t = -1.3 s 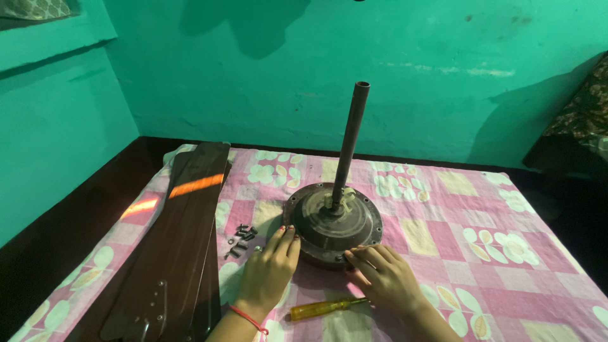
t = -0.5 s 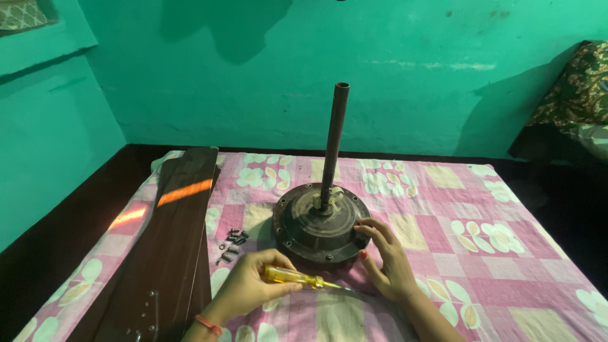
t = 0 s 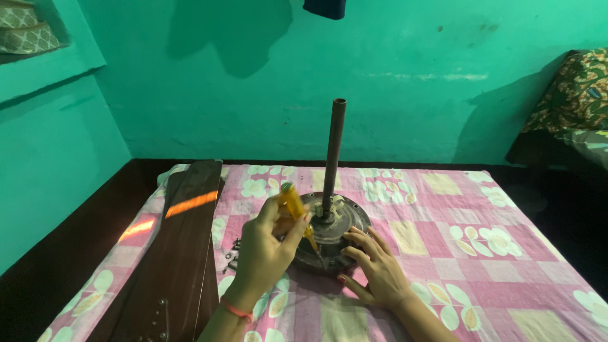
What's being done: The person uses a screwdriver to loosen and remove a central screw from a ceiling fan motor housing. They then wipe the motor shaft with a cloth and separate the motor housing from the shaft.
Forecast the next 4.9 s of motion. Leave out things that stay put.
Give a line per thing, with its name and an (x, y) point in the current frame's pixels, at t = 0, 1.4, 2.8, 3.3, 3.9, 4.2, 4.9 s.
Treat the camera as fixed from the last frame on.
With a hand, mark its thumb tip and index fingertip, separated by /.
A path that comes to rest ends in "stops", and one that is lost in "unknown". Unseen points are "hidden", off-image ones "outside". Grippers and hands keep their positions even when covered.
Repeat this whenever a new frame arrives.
yellow-handled screwdriver: (304, 223) (334, 195) (335, 202) stops
left hand: (305, 218)/(296, 196) (351, 200)/(333, 155) (350, 203)/(335, 158) (347, 201)/(335, 158) (352, 198)/(337, 155) (349, 198)/(338, 153) (347, 202)/(334, 161)
right hand: (339, 277)/(343, 249) (331, 274)/(335, 262) (331, 277)/(336, 263) stops

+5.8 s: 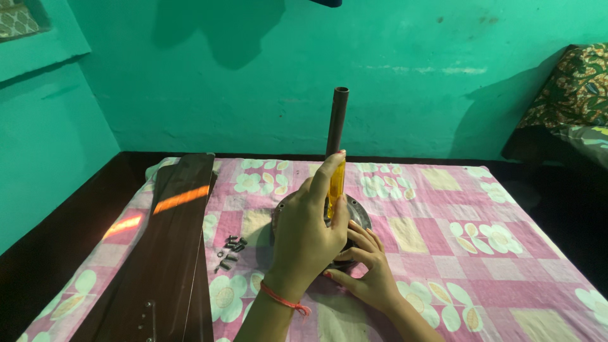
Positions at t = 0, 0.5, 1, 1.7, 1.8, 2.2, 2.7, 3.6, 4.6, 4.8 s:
left hand: (343, 196)/(339, 150) (350, 195)/(339, 153) (353, 201)/(344, 157) (357, 199)/(350, 158) (354, 202)/(351, 159) (354, 203)/(351, 156) (354, 200)/(347, 155) (345, 193)/(336, 150) (351, 200)/(344, 151) (354, 201)/(347, 152)

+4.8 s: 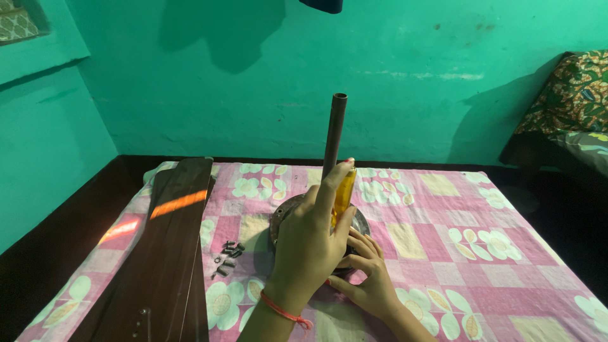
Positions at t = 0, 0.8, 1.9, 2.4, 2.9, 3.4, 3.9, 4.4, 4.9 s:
left hand: (353, 209)/(346, 160) (347, 209)/(344, 162) (344, 204)/(333, 158) (352, 210)/(347, 166) (350, 208)/(345, 162) (351, 208)/(337, 163) (348, 211)/(343, 161) stops

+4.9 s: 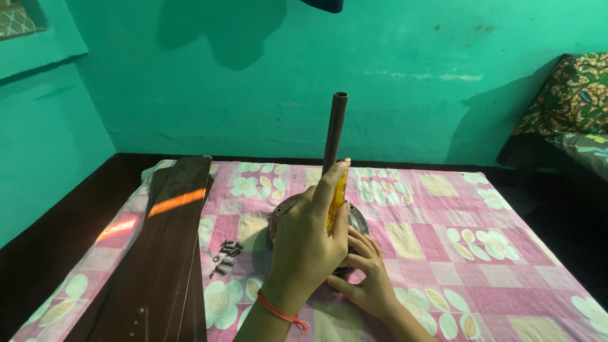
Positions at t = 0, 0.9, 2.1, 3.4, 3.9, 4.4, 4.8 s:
left hand: (346, 207)/(342, 159) (346, 206)/(343, 160) (347, 206)/(339, 162) (352, 210)/(344, 164) (346, 207)/(340, 157) (341, 202)/(330, 159) (346, 206)/(338, 157)

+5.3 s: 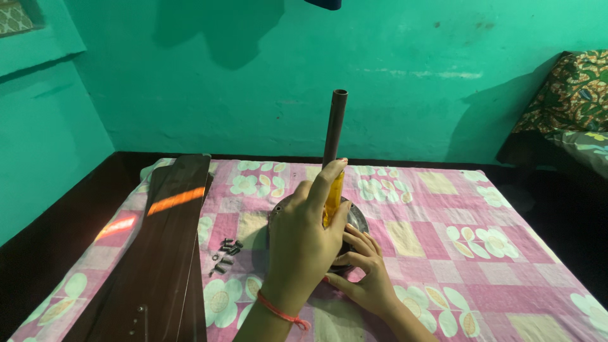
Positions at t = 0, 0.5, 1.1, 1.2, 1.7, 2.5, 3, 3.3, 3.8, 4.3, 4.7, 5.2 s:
left hand: (349, 202)/(339, 155) (341, 201)/(335, 155) (342, 197)/(330, 154) (336, 199)/(325, 152) (344, 196)/(330, 154) (342, 203)/(326, 154) (341, 199)/(330, 157) (344, 199)/(331, 150) (347, 199)/(334, 158) (344, 206)/(342, 163) (343, 204)/(334, 156) (343, 200)/(332, 151)

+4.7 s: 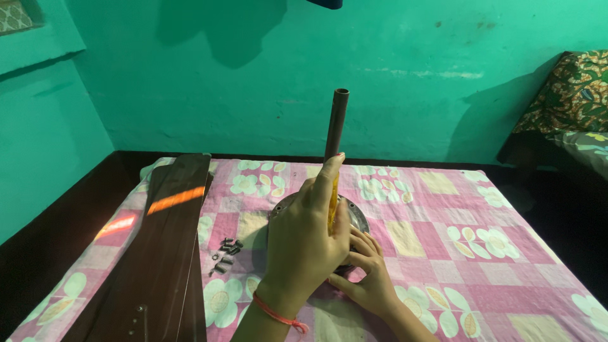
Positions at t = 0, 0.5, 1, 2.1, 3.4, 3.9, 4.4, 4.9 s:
yellow-handled screwdriver: (333, 211) (328, 208) (329, 207) (344, 279) (323, 298) stops
small dark metal screw: hidden hidden hidden (362, 234) (335, 255) (334, 244) (314, 231) (312, 232)
left hand: (344, 204)/(335, 156) (343, 200)/(333, 151) (347, 198)/(334, 161) (320, 270)/(324, 262) (331, 255)/(332, 248) (331, 242)/(331, 243) (312, 231)/(314, 226) (310, 233)/(311, 223)
right hand: (327, 279)/(331, 262) (325, 279)/(333, 265) (327, 279)/(333, 266) (363, 236)/(357, 231) (334, 263)/(337, 252) (336, 253)/(337, 242) (320, 242)/(318, 225) (320, 240)/(318, 227)

